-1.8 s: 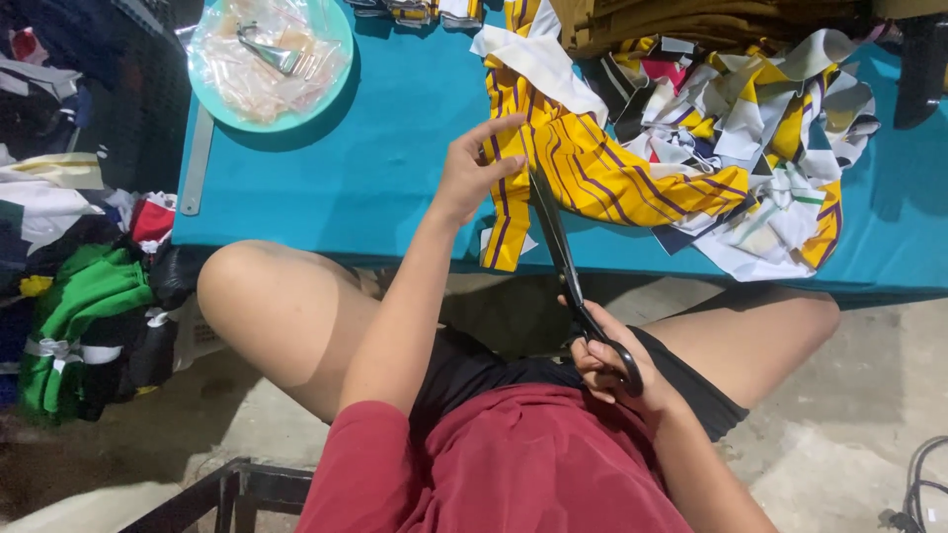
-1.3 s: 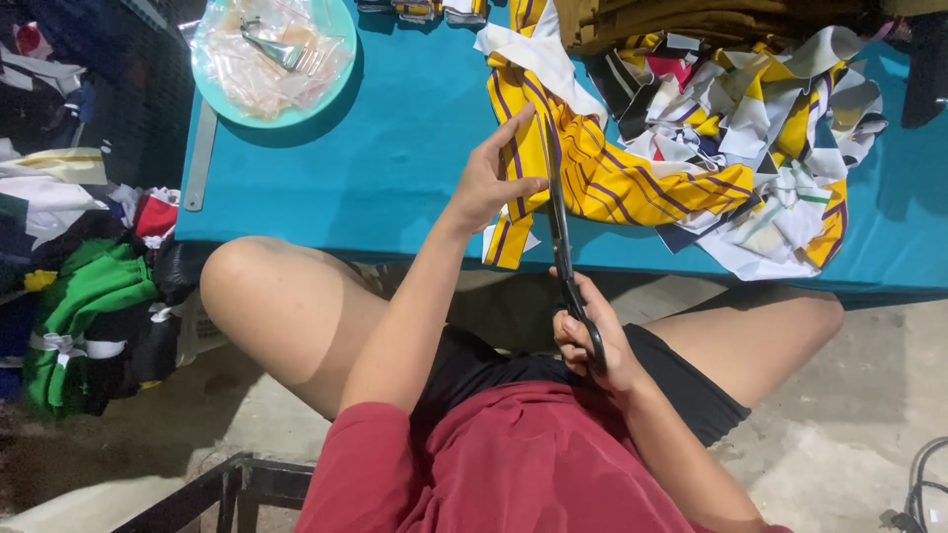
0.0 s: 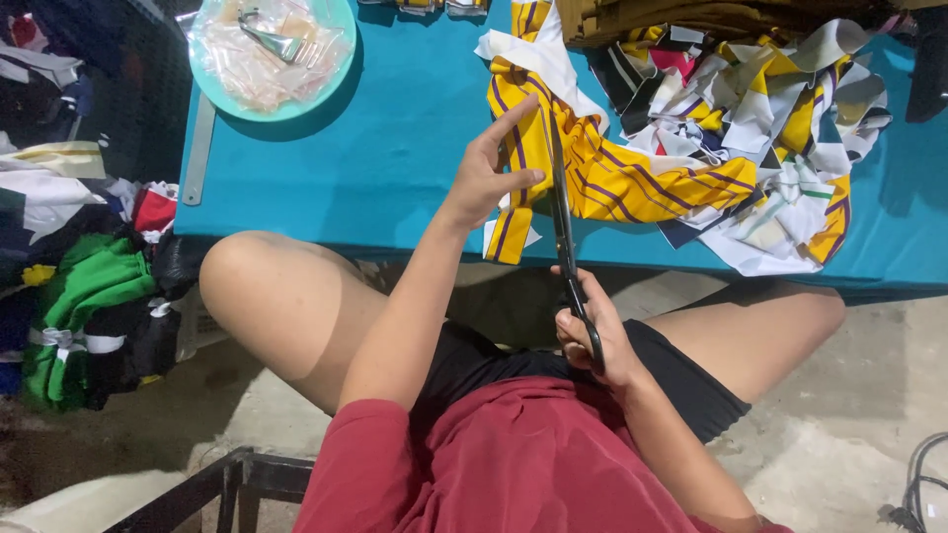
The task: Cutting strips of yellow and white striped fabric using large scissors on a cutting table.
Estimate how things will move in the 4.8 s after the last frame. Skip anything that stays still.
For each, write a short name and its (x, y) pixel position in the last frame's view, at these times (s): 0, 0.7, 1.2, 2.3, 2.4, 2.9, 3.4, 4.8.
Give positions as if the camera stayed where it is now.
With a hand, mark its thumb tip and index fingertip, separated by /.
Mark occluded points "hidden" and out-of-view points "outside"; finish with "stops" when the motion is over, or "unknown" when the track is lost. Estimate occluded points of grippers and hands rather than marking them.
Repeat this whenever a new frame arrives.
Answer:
left hand: (546, 166)/(538, 106) (551, 179)/(539, 107) (546, 159)/(543, 104) (555, 185)/(542, 103) (553, 182)/(541, 104) (547, 176)/(537, 103) (551, 187)/(538, 105) (542, 189)/(533, 105)

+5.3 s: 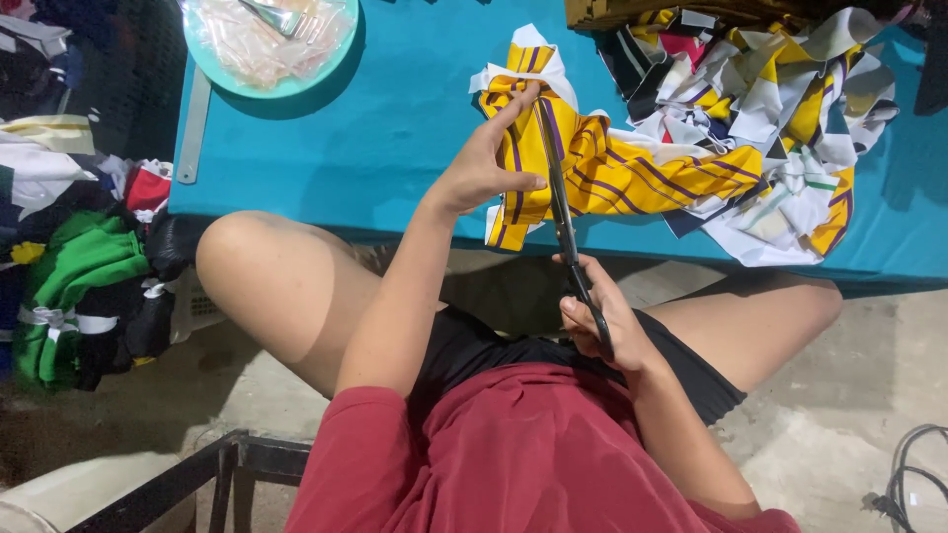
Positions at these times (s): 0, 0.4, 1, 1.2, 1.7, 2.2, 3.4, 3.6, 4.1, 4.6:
large black scissors: (566, 234) (574, 257) (654, 118) (609, 113) (628, 107) (810, 82) (651, 106) (652, 106) (646, 102) (643, 105)
yellow striped fabric: (587, 158) (582, 161) (570, 157) (566, 155) (577, 143) (611, 143) (578, 143) stops
left hand: (550, 179)/(544, 92) (502, 108)/(516, 98) (506, 160)/(516, 135) (515, 150)/(515, 143) (557, 124)/(542, 82) (577, 83)/(588, 77) (556, 60)/(558, 60) (574, 18)/(562, 26) (509, 35)/(535, 8) (531, 152)/(503, 171)
right hand: (561, 304)/(552, 262) (574, 324)/(571, 274) (632, 200)/(673, 117) (615, 176)/(628, 103) (651, 175)/(655, 106) (743, 144)/(843, 90) (615, 147)/(661, 120) (617, 146)/(664, 118) (614, 146)/(658, 119) (610, 145)/(653, 116)

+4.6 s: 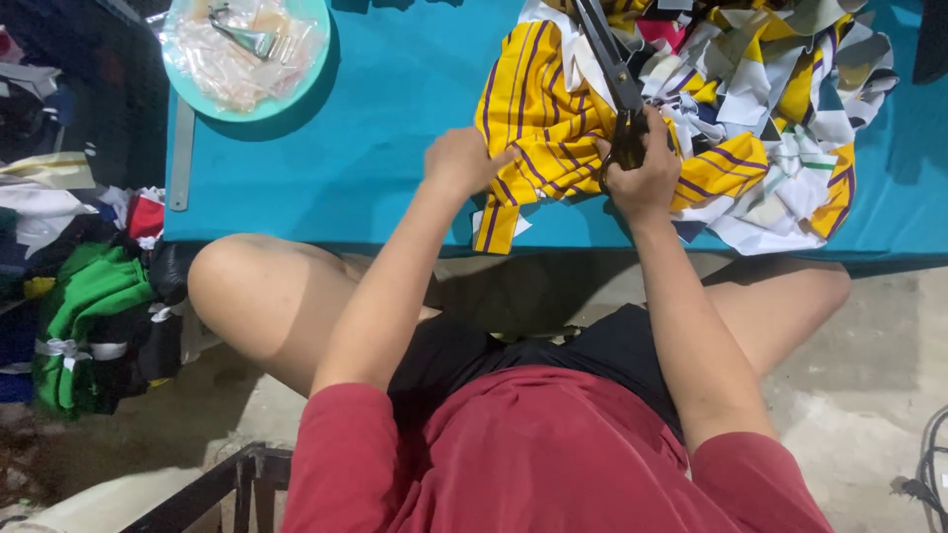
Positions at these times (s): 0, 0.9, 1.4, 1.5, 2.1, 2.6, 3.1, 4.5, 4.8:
large black scissors: (627, 95) (652, 98) (590, 226) (588, 238) (572, 271) (567, 269) (557, 253) (554, 239) (554, 239)
left hand: (517, 151)/(490, 173) (512, 147)/(531, 137) (510, 138)/(520, 118) (513, 139)/(521, 113) (516, 140)/(519, 94) (522, 150)/(518, 92) (530, 157)/(523, 91) (536, 169)/(522, 85) (539, 171)/(523, 84)
right hand: (596, 138)/(637, 106) (598, 167)/(649, 132) (589, 291)/(577, 245) (588, 304)/(572, 260) (594, 341)/(569, 289) (604, 336)/(566, 291) (580, 321)/(553, 259) (557, 309)/(556, 246) (560, 310)/(558, 247)

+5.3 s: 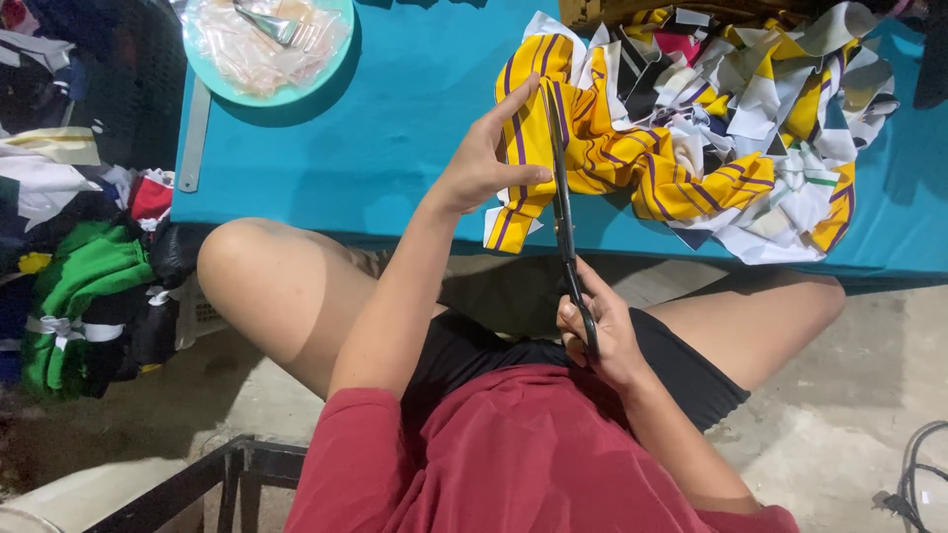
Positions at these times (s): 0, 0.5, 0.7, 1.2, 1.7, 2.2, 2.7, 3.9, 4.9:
left hand: (554, 170)/(543, 86) (555, 170)/(543, 86) (544, 137)/(545, 91) (544, 146)/(542, 89) (557, 165)/(545, 84) (558, 166)/(542, 83) (558, 167)/(542, 85) (543, 134)/(543, 93) (562, 167)/(540, 76)

